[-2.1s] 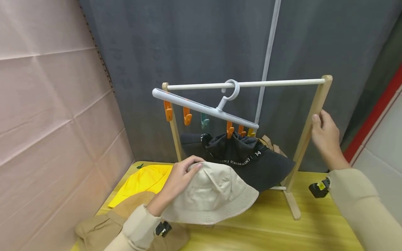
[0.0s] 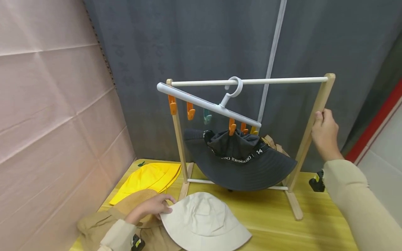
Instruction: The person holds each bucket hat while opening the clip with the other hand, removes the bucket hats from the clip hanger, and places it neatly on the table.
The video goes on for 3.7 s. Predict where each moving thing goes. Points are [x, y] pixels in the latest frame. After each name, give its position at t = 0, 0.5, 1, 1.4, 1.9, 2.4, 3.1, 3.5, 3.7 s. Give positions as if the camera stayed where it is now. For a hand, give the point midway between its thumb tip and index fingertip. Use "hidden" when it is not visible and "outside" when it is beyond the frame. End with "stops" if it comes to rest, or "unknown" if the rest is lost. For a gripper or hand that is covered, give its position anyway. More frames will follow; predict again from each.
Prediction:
cream bucket hat: [204, 222] [198, 227] [189, 227] [189, 228] [191, 228] [192, 227] [200, 230] stops
left hand: [173, 211] [166, 220] [158, 219] [154, 221] [174, 233] [176, 230] [228, 146] [230, 127] [233, 124]

